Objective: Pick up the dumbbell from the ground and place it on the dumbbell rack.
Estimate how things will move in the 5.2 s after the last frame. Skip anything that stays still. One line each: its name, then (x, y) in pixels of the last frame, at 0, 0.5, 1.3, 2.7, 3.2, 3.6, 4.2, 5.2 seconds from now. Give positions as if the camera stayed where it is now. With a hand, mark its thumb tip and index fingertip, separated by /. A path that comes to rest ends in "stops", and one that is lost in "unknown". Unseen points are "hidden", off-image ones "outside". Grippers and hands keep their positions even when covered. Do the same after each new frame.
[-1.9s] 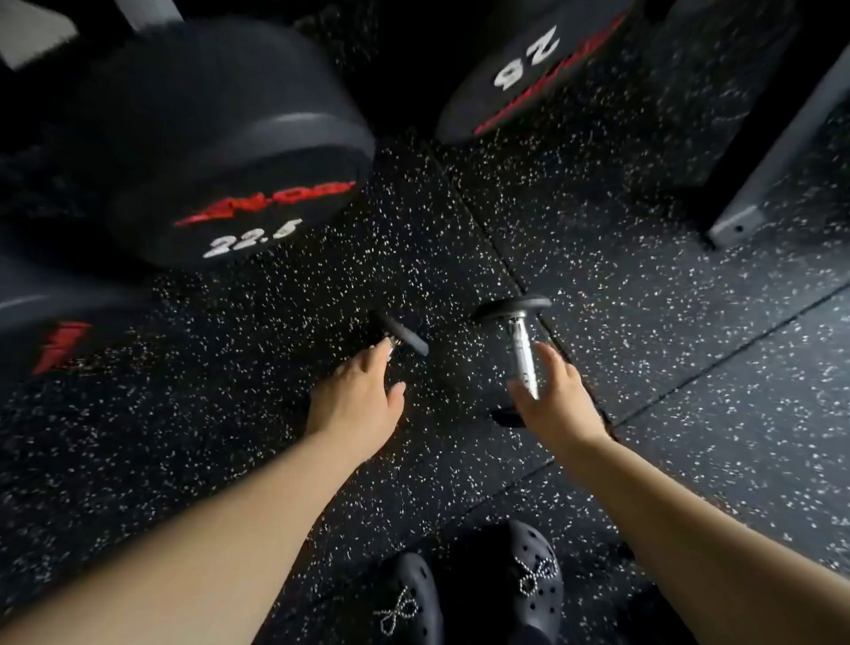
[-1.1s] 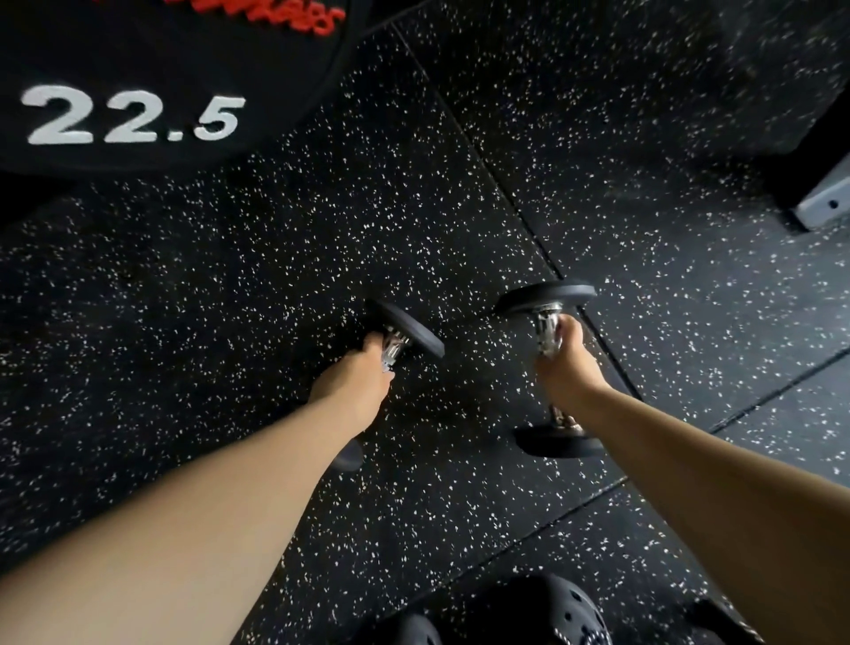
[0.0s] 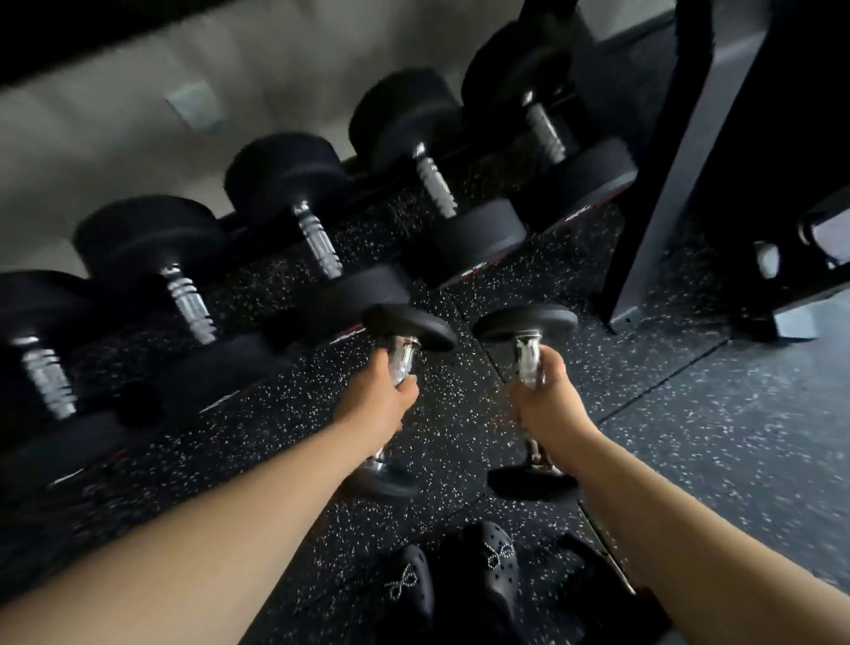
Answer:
small black 2.5 dumbbell: (389, 403) outside hidden hidden hidden hidden hidden outside
small black 2.5 dumbbell: (533, 402) (451, 305) hidden hidden hidden hidden outside outside
left hand: (411, 374)/(395, 368) (129, 320)/(89, 332) unknown
right hand: (515, 382)/(519, 351) (402, 274)/(409, 196) unknown

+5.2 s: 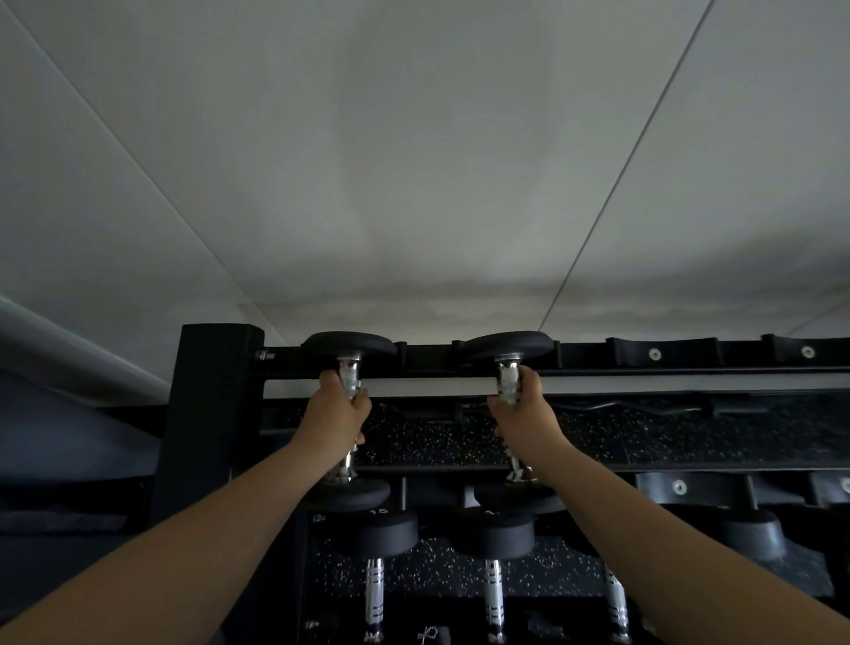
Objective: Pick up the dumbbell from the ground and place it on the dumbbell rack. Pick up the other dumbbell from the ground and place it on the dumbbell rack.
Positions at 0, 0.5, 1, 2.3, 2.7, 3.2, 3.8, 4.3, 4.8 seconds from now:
small black 2.5 dumbbell: (345, 419) (344, 422) (343, 421) (345, 462) stops
small black 2.5 dumbbell: (514, 420) (516, 423) (518, 426) (530, 447) stops
left hand: (367, 390)/(354, 381) (359, 396)/(343, 392) (350, 403)/(344, 397) outside/(333, 588) outside unknown
right hand: (492, 399)/(508, 369) (502, 407)/(516, 379) (511, 416)/(519, 392) (531, 568)/(530, 468) outside outside unknown

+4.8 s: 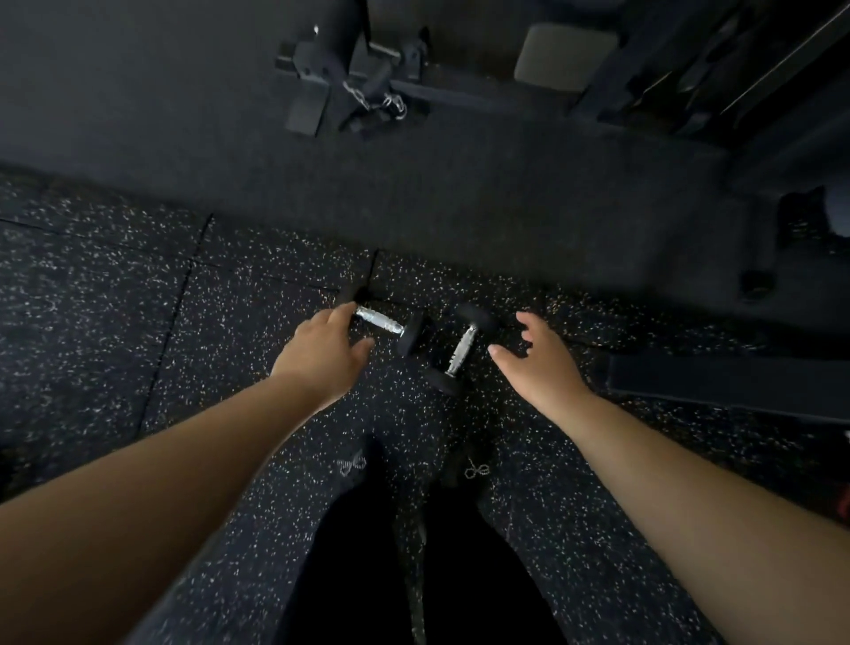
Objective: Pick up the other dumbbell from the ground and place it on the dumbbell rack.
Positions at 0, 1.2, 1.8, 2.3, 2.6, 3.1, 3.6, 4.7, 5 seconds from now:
thicker black dumbbell with chrome handle: (380, 321) (377, 321) (390, 312) (403, 308) (444, 292) (665, 300) outside hidden hidden
thicker black dumbbell with chrome handle: (461, 350) (463, 352) (468, 352) (507, 355) (579, 379) outside outside hidden hidden
left hand: (370, 337)/(347, 300) (390, 332)/(390, 325) (401, 324)/(401, 318) (422, 318)/(419, 316) (476, 294)/(467, 298) (730, 316)/(724, 320) outside unknown
right hand: (491, 342)/(516, 311) (455, 335)/(459, 338) (461, 339)/(461, 341) (497, 334)/(498, 333) (569, 344)/(567, 347) outside/(835, 443) outside unknown

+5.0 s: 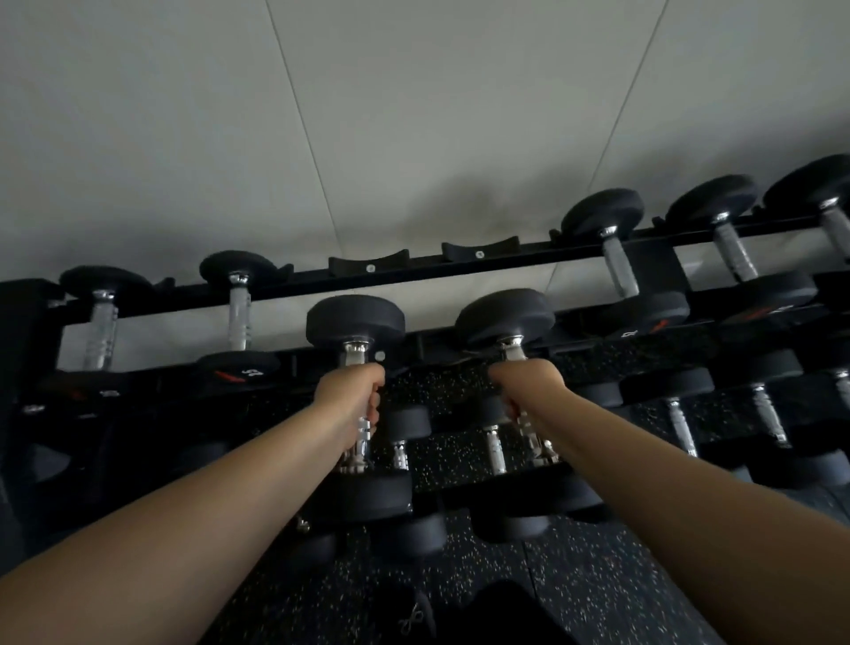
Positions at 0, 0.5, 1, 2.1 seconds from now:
thicker black dumbbell with chrome handle: (355, 406) (370, 322) (374, 302) (370, 306)
thicker black dumbbell with chrome handle: (527, 402) (507, 302) (492, 289) (497, 290)
left hand: (384, 384)/(377, 387) (389, 306)/(382, 305) (390, 291)/(382, 287) (387, 273)/(383, 292)
right hand: (496, 382)/(502, 387) (478, 289)/(484, 292) (467, 278)/(469, 281) (473, 276)/(476, 280)

